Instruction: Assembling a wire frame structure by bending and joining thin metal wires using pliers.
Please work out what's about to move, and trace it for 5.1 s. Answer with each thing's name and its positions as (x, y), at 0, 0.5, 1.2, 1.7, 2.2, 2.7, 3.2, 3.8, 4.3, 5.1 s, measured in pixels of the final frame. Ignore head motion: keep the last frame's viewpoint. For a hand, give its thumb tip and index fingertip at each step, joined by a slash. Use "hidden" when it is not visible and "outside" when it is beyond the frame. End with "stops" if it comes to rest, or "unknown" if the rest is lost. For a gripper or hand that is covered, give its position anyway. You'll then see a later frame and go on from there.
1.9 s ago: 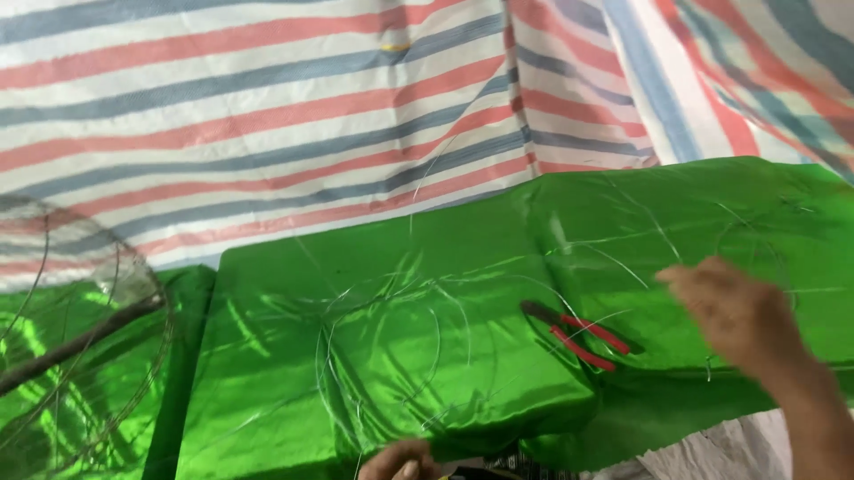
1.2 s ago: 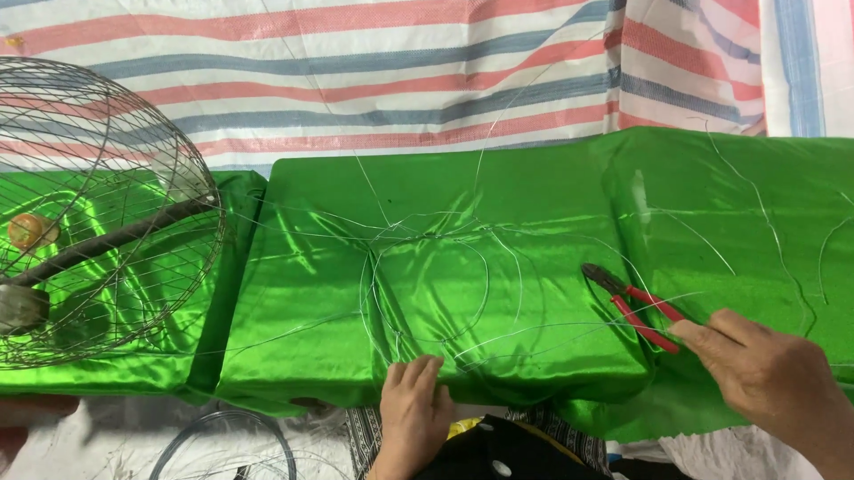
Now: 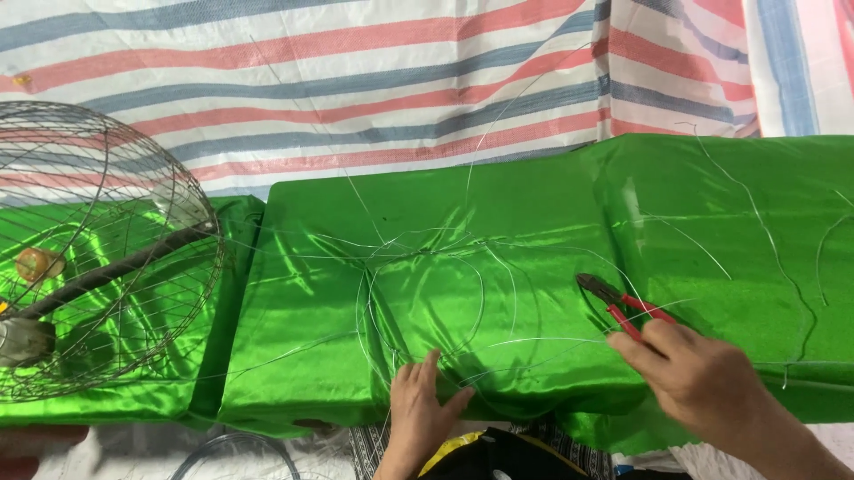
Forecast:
long single wire strand: (554, 339) (583, 349) (598, 315) (642, 331) (636, 280) (634, 363) (690, 269) (834, 289) (709, 187) (679, 179)
looped thin wire frame: (427, 280) (427, 280) (427, 280) (427, 280) (427, 280) (427, 280) (427, 280) (443, 265) (445, 262) (441, 258)
left hand: (470, 391)/(433, 351) (449, 373)/(443, 361) (440, 367)/(438, 368) (446, 374)/(450, 362) (416, 361)/(417, 376) (370, 337)/(374, 342) (506, 388)/(485, 339) (469, 334)/(477, 354) (470, 340)/(466, 364) (453, 371)/(455, 356)
right hand: (652, 357)/(618, 331) (588, 351)/(568, 339) (745, 309)/(747, 290) (838, 356)/outside outside/(845, 268) (776, 400)/(756, 387) (700, 418)/(691, 413) (638, 409)/(635, 408) (536, 354)/(536, 365) (503, 329)/(510, 343)

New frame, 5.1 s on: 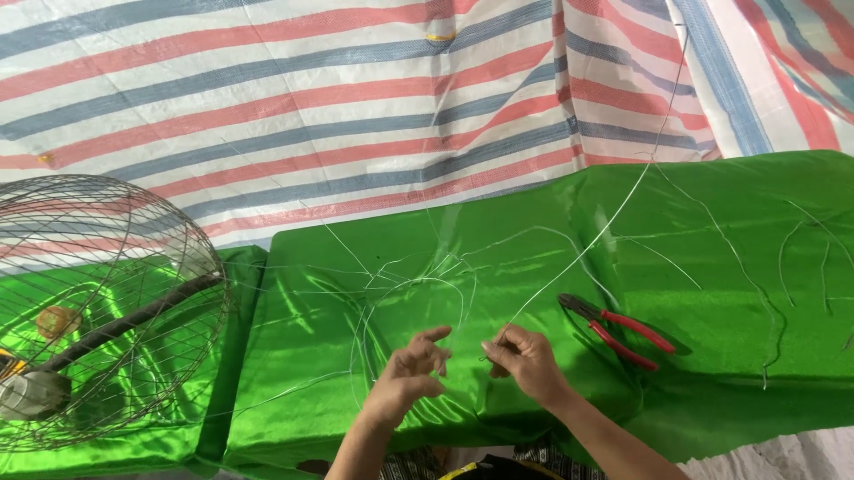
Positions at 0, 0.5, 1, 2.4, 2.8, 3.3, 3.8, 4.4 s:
red-handled pliers: (611, 328) (611, 328) (611, 328) (611, 328) (611, 328) (600, 323) (605, 319) (519, 378)
long single wire strand: (627, 200) (597, 221) (567, 219) (641, 201) (566, 179) (579, 205) (589, 227) (602, 272)
looped thin wire frame: (424, 287) (419, 290) (417, 293) (419, 298) (421, 294) (420, 274) (421, 268) (407, 259)
left hand: (439, 389)/(439, 373) (428, 379)/(433, 364) (429, 374)/(443, 357) (454, 347)/(454, 358) (461, 344)/(460, 355) (470, 326)/(469, 337) (467, 320)/(466, 328) (450, 319)/(449, 330)
right hand: (486, 348)/(493, 361) (457, 338)/(465, 351) (456, 337)/(460, 343) (460, 352)/(462, 360) (468, 335)/(467, 343) (602, 340)/(613, 326) (611, 330)/(624, 341) (562, 421)/(517, 389)

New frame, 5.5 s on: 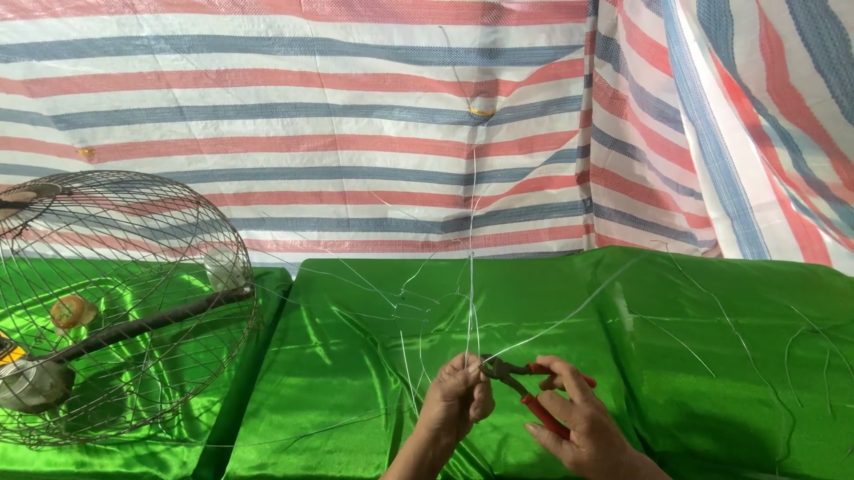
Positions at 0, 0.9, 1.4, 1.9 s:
red-handled pliers: (531, 384) (530, 384) (537, 384) (537, 368)
long single wire strand: (634, 260) (616, 203) (619, 209) (605, 255)
right hand: (527, 427)/(535, 414) (538, 412)/(532, 396) (551, 421)/(558, 408) (542, 395)/(551, 381)

